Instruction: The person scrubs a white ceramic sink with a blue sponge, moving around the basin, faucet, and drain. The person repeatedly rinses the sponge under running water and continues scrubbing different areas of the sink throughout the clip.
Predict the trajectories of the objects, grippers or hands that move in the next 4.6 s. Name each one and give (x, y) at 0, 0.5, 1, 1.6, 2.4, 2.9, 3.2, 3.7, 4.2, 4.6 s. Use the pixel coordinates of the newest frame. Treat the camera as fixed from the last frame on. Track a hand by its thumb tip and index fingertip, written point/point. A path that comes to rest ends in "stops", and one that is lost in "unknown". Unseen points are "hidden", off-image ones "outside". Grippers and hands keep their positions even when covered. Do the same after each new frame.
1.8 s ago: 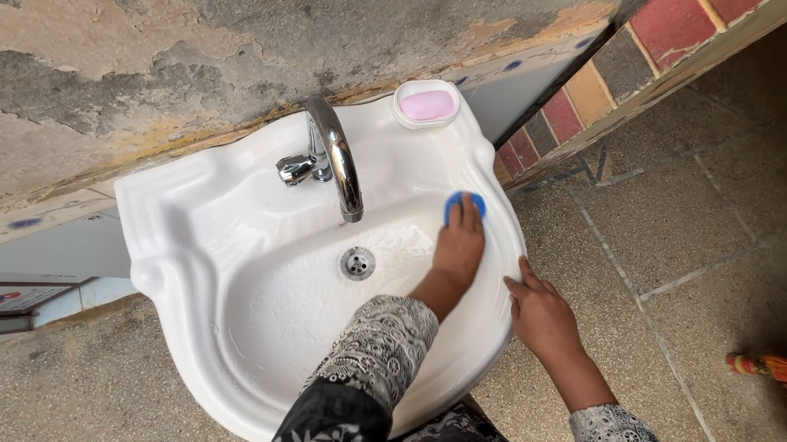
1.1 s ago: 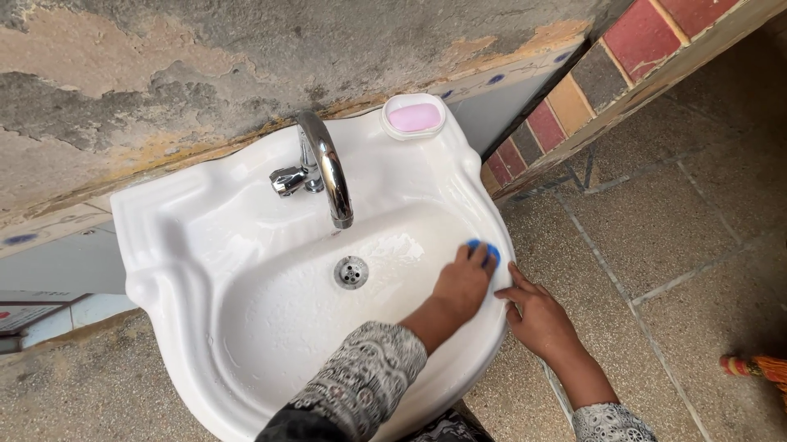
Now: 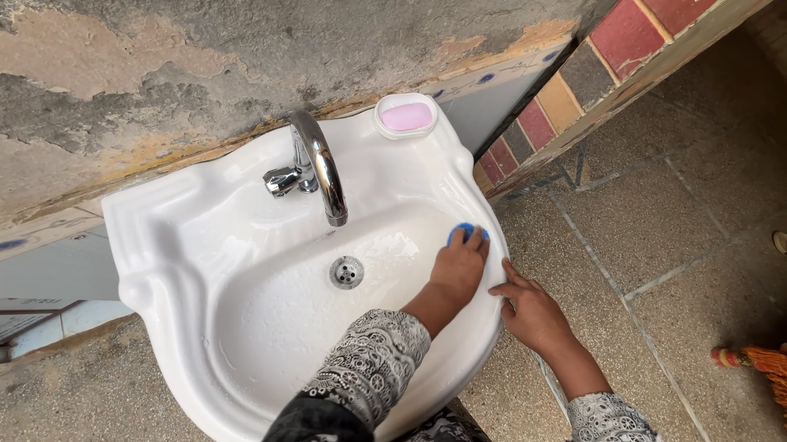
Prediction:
blue scrubbing sponge: (467, 237) (460, 226) (425, 227) (439, 203) (440, 212) (424, 199) (367, 238) (257, 323) (366, 376) (408, 339)
left hand: (471, 271)/(484, 241) (467, 257)/(476, 228) (431, 260)/(437, 227) (447, 231)/(451, 197) (438, 244)/(454, 213) (423, 237)/(439, 203) (377, 270)/(383, 244) (297, 335)/(285, 318) (344, 368)/(334, 335) (248, 379)/(246, 354)
right hand: (506, 308)/(493, 294) (506, 307)/(493, 296) (505, 307)/(493, 295) (506, 307)/(494, 295) (507, 309)/(494, 298) (510, 309)/(498, 298) (512, 307)/(501, 297) (499, 300)/(491, 290) (374, 398)/(366, 377) (423, 334)/(403, 331)

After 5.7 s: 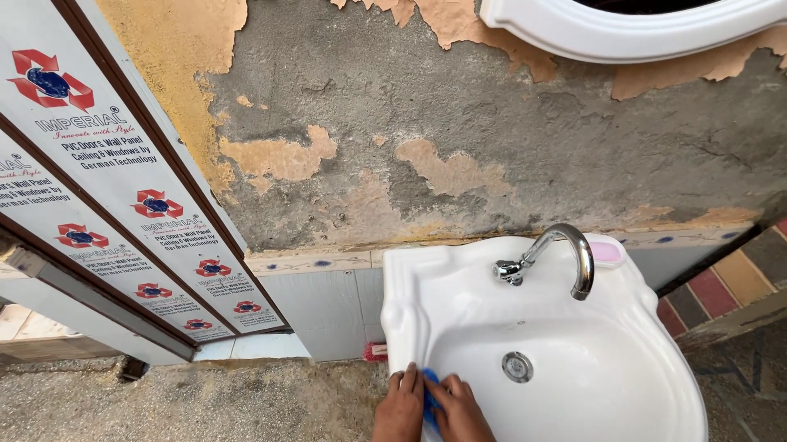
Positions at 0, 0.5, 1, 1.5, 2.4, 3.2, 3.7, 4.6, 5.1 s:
blue scrubbing sponge: (430, 390) (446, 340) (445, 335) (445, 328) (445, 312) (442, 326) (434, 314) (428, 313) (442, 335)
right hand: (441, 413)/(425, 379) (452, 358)/(432, 333) (451, 357)/(432, 330) (446, 350)/(430, 323) (441, 329)/(427, 307) (441, 347)/(428, 321) (438, 330)/(421, 309) (442, 329)/(418, 310) (444, 355)/(427, 331)

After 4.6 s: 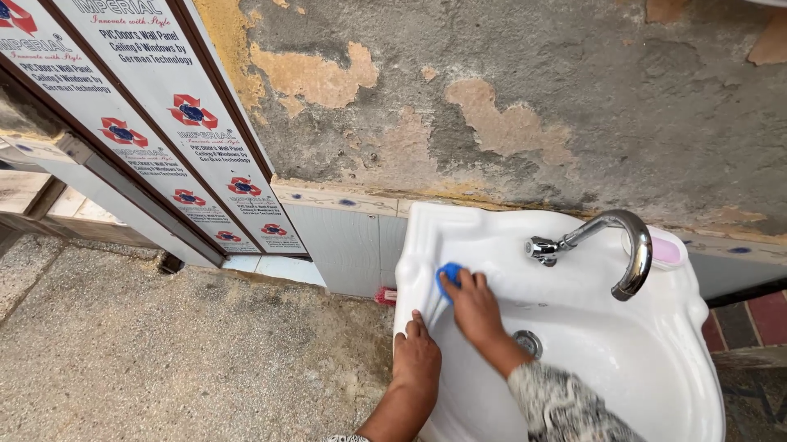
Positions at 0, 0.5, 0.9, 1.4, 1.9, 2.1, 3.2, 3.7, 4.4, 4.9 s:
blue scrubbing sponge: (451, 280) (462, 306) (472, 293) (470, 290) (469, 279) (462, 304) (462, 306) (463, 300) (451, 314) (465, 289)
right hand: (463, 300)/(442, 276) (460, 327)/(448, 298) (460, 311)/(451, 288) (459, 308)/(452, 285) (463, 296)/(451, 274) (455, 325)/(446, 301) (456, 324)/(445, 300) (454, 320)/(447, 297) (449, 335)/(440, 311) (456, 306)/(450, 281)

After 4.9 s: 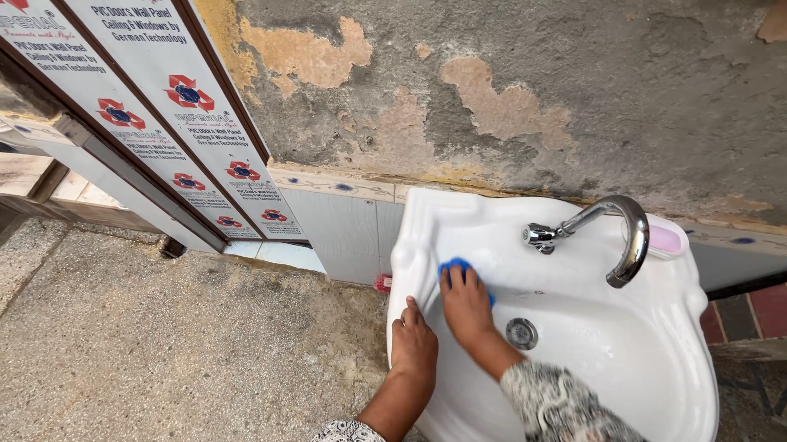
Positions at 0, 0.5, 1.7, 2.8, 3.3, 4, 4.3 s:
blue scrubbing sponge: (461, 277) (496, 265) (483, 279) (507, 274) (521, 283) (554, 296) (550, 302)
left hand: (415, 354)/(414, 321) (416, 359)/(410, 335) (415, 363)/(411, 335) (415, 365)/(408, 337) (414, 366)/(408, 338) (415, 369)/(407, 346) (414, 372)/(406, 347)
right hand: (451, 295)/(446, 270) (496, 291)/(487, 259) (484, 301)/(472, 274) (511, 303)/(496, 271) (524, 309)/(511, 275) (540, 309)/(557, 283) (544, 312)/(558, 296)

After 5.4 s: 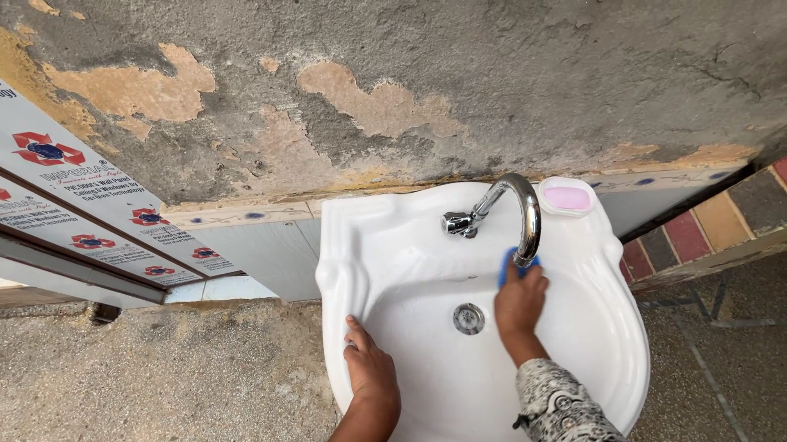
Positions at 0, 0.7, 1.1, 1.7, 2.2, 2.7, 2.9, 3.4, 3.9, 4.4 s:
blue scrubbing sponge: (516, 266) (480, 257) (540, 284) (483, 284) (414, 296) (476, 346) (521, 335) (477, 400) (412, 413) (433, 410)
left hand: (374, 380)/(360, 358) (374, 382)/(362, 359) (373, 385)/(363, 350) (371, 387)/(360, 354) (372, 379)/(363, 349) (374, 382)/(364, 362) (374, 389)/(364, 366) (378, 412)/(376, 394) (384, 413)/(381, 387) (382, 418)/(380, 388)
right hand: (512, 284)/(510, 255) (484, 282)/(471, 250) (542, 287)/(562, 291) (491, 275)/(489, 268) (420, 293)/(421, 285) (494, 368)/(472, 352) (522, 357)/(510, 338) (494, 411)/(473, 405) (427, 431)/(403, 415) (444, 422)/(428, 412)

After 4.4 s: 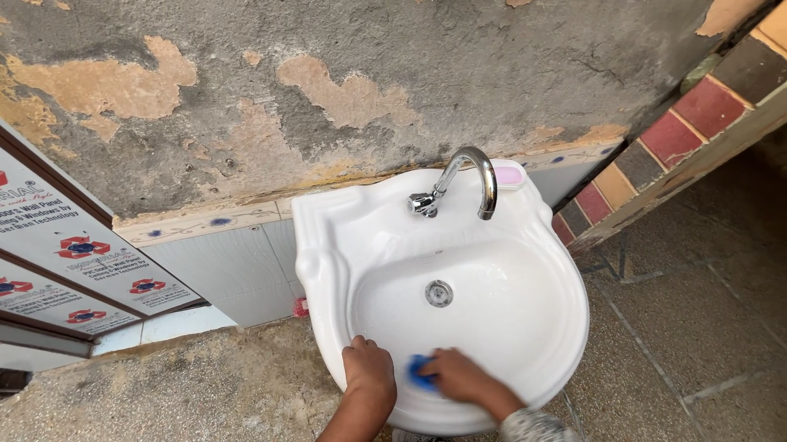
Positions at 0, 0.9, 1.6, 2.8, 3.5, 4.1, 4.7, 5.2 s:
blue scrubbing sponge: (423, 372) (445, 383) (486, 355) (474, 344) (428, 314) (383, 228) (369, 217) (365, 216)
left hand: (380, 387)/(373, 363) (377, 384)/(374, 373) (376, 383)/(371, 377) (418, 388)/(405, 376) (390, 389)/(379, 376) (350, 350)/(328, 320) (349, 345)/(331, 318) (350, 342)/(332, 316)
right hand: (434, 380)/(419, 376) (455, 399)/(442, 392) (495, 361)/(483, 363) (490, 345)/(473, 347) (439, 323)/(425, 316) (384, 251)/(370, 238) (364, 233)/(356, 225) (364, 231)/(351, 224)

